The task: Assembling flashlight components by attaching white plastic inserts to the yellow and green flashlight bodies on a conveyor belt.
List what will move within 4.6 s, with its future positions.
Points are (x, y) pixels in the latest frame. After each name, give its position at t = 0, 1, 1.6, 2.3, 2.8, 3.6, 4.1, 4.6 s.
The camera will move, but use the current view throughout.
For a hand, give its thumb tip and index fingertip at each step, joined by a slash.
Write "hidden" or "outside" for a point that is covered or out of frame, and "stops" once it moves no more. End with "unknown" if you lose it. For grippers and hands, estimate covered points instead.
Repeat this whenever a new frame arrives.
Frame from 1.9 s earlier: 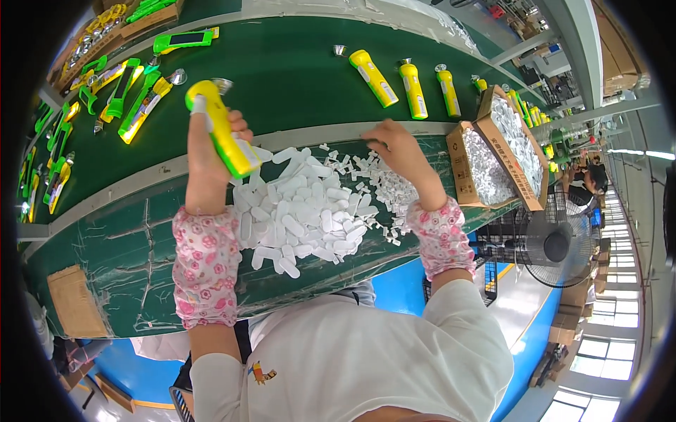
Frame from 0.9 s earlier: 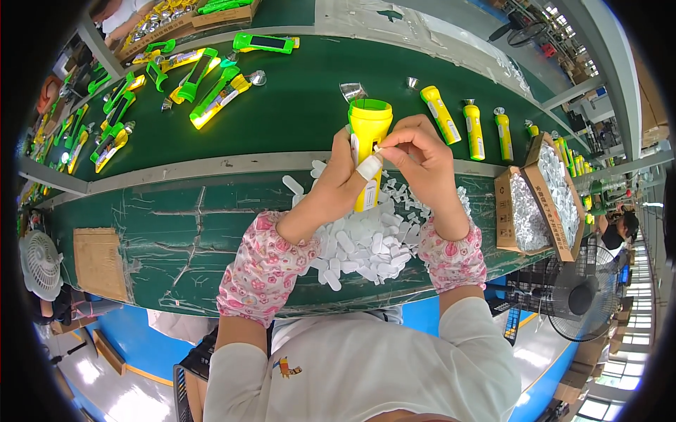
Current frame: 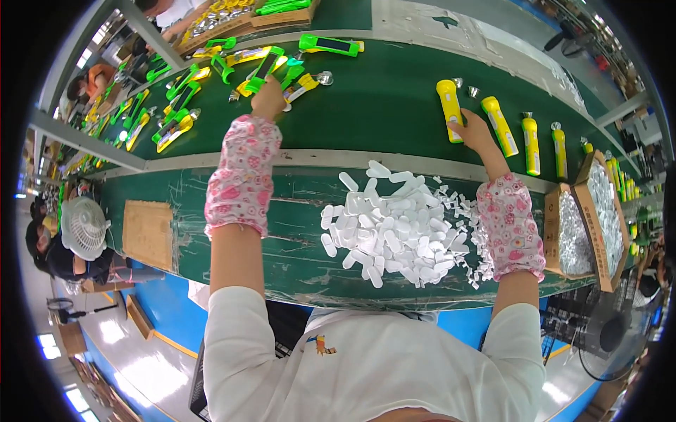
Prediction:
yellow and green flashlight: (451, 110) (487, 122) stops
yellow and green flashlight: (293, 87) (375, 125) (419, 138) (406, 131) (379, 139) (404, 142) (391, 130) (438, 166)
white oval plastic insert: hidden (422, 163) (448, 126) hidden hidden (386, 121) hidden hidden
left hand: (285, 102)/(272, 82) (347, 103)/(384, 113) (393, 117)/(423, 113) (403, 126)/(407, 112) (383, 122)/(384, 114) (370, 114)/(396, 121) (360, 107)/(381, 109) (430, 149)/(441, 143)
right hand: (447, 126)/(460, 113) (429, 172)/(432, 166) (453, 139)/(455, 127) (431, 169)/(447, 121) (416, 155)/(414, 128) (430, 185)/(429, 157) (493, 199)/(499, 194) (479, 179)/(477, 171)

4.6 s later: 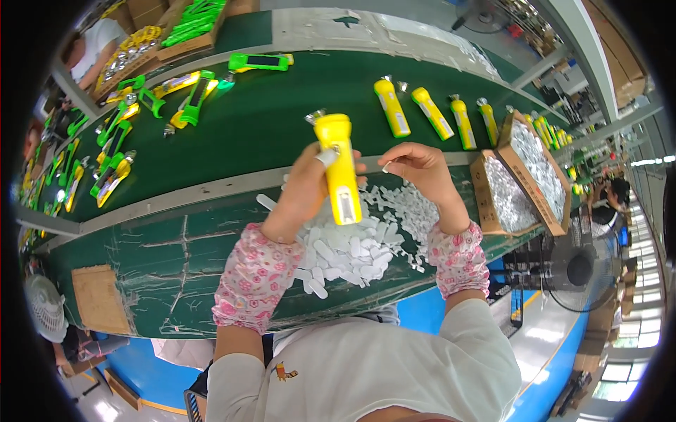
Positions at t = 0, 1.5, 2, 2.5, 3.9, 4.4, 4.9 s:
yellow and green flashlight: (339, 169) (296, 122) (306, 118) (322, 112) stops
yellow and green flashlight: (260, 62) (271, 60) (285, 104) (288, 142) (320, 148) (299, 149) (292, 154)
left hand: (331, 152)/(342, 142) (298, 107)/(297, 109) (269, 102)/(284, 95) (262, 127)/(285, 119) (303, 150)/(309, 120) (282, 141)/(293, 134) (287, 137)/(299, 135)
right hand: (390, 167)/(386, 160) (287, 73)/(290, 57) (308, 129)/(307, 92) (357, 205)/(355, 193) (335, 163)/(333, 128) (331, 158)/(321, 140) (314, 187)/(302, 151)

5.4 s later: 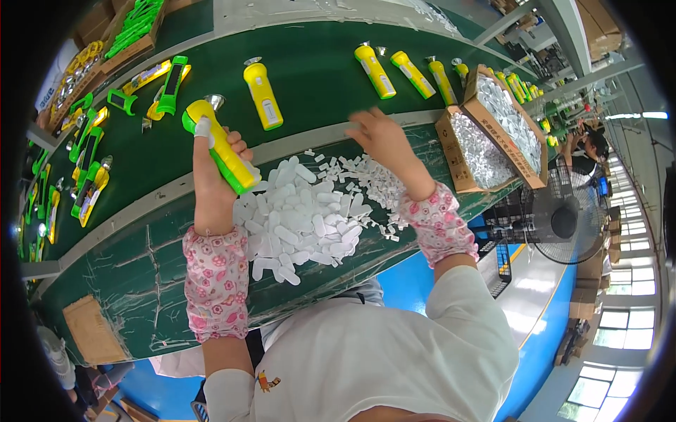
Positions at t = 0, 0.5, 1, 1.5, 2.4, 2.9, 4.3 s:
yellow and green flashlight: (222, 147) (274, 143) (288, 142) (261, 141) (249, 142) (235, 143) (271, 125)
white oval plastic insert: hidden hidden hidden hidden (247, 139) (233, 143) hidden
small white plastic button: hidden (300, 136) (284, 130) hidden hidden hidden hidden
left hand: (200, 125)/(226, 128) (254, 126)/(271, 121) (281, 138)/(276, 120) (251, 127)/(250, 122) (220, 141)/(238, 102) (215, 157)/(225, 111) (235, 125)/(250, 109)
right hand: (351, 134)/(354, 121) (308, 132)/(305, 124) (288, 131)/(293, 117) (269, 168)/(272, 114) (264, 196)/(258, 149) (254, 192)/(248, 158) (292, 139)/(287, 114)

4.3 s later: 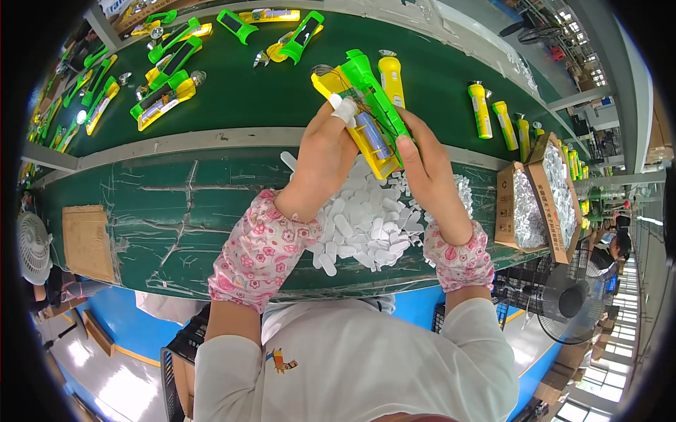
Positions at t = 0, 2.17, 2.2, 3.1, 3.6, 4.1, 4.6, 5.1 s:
yellow and green flashlight: (367, 114) (474, 103) stops
yellow and green flashlight: (298, 38) (343, 68) (348, 76) (299, 86) (303, 89) (378, 112) (368, 112) (358, 114)
white oval plastic insert: hidden hidden hidden hidden (340, 146) (368, 91) hidden hidden
left hand: (345, 100)/(361, 91) (329, 81)/(330, 60) (331, 90)/(338, 68) (279, 85)/(304, 77) (281, 77)/(307, 66) (352, 93)/(375, 73) (354, 89)/(370, 78) (347, 96)/(355, 93)
right hand: (399, 139)/(397, 113) (420, 111)/(433, 77) (402, 101)/(412, 60) (351, 102)/(353, 85) (346, 147)/(347, 143) (385, 102)/(380, 73) (388, 154)/(396, 116) (392, 140)/(389, 109)

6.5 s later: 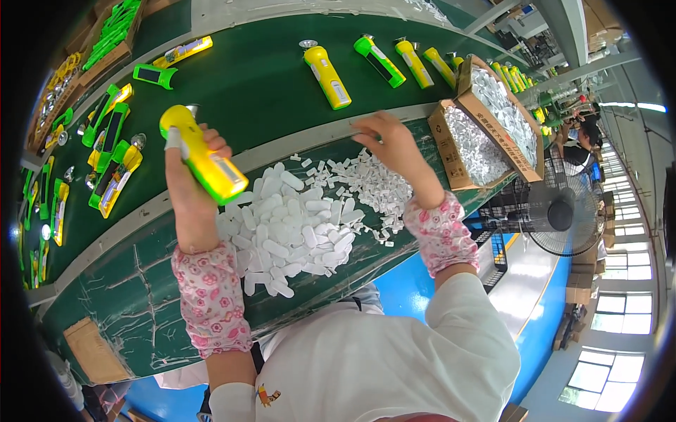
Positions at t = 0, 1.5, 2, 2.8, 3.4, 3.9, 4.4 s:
yellow and green flashlight: (204, 154) (216, 162) (166, 136) (202, 113) stops
yellow and green flashlight: (177, 55) (177, 55) (170, 63) (208, 49) (206, 55) (211, 61) (201, 137)
left hand: (174, 130)/(203, 125) (262, 144)/(242, 116) (200, 110)/(205, 106) (227, 100)/(222, 100) (182, 73)/(176, 54) (170, 97)/(175, 100) (171, 134)/(196, 112)
right hand: (358, 140)/(359, 127) (267, 128)/(269, 97) (176, 64)/(189, 43) (199, 30)/(202, 25) (234, 51)/(213, 41) (228, 82)/(233, 56) (278, 155)/(277, 132)

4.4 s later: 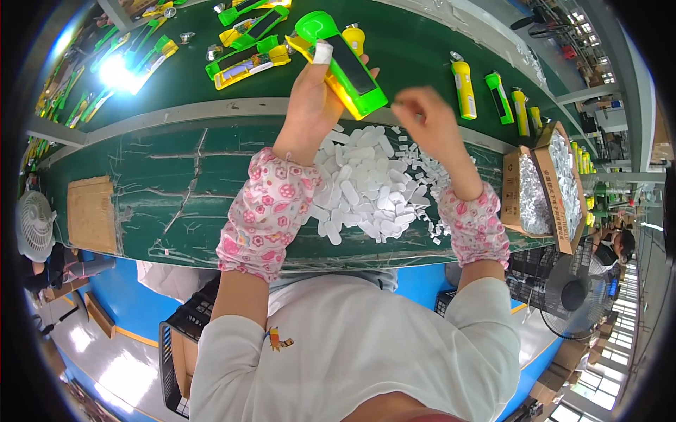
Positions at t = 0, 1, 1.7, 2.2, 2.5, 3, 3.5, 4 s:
yellow and green flashlight: (340, 65) (409, 109) (411, 118) (374, 88) (356, 88) (345, 86) (331, 95) (351, 91)
left hand: (321, 46)/(345, 44) (384, 88)/(405, 76) (403, 100)/(408, 90) (355, 69)/(369, 61) (339, 71)/(347, 64) (339, 67)/(354, 68) (313, 70)/(335, 86) (330, 70)/(354, 73)
right hand: (393, 116)/(398, 99) (405, 104)/(406, 89) (412, 114)/(432, 91) (385, 125)/(399, 86) (395, 109)/(387, 89) (364, 123)/(369, 80) (406, 142)/(410, 119) (450, 166)/(453, 156)

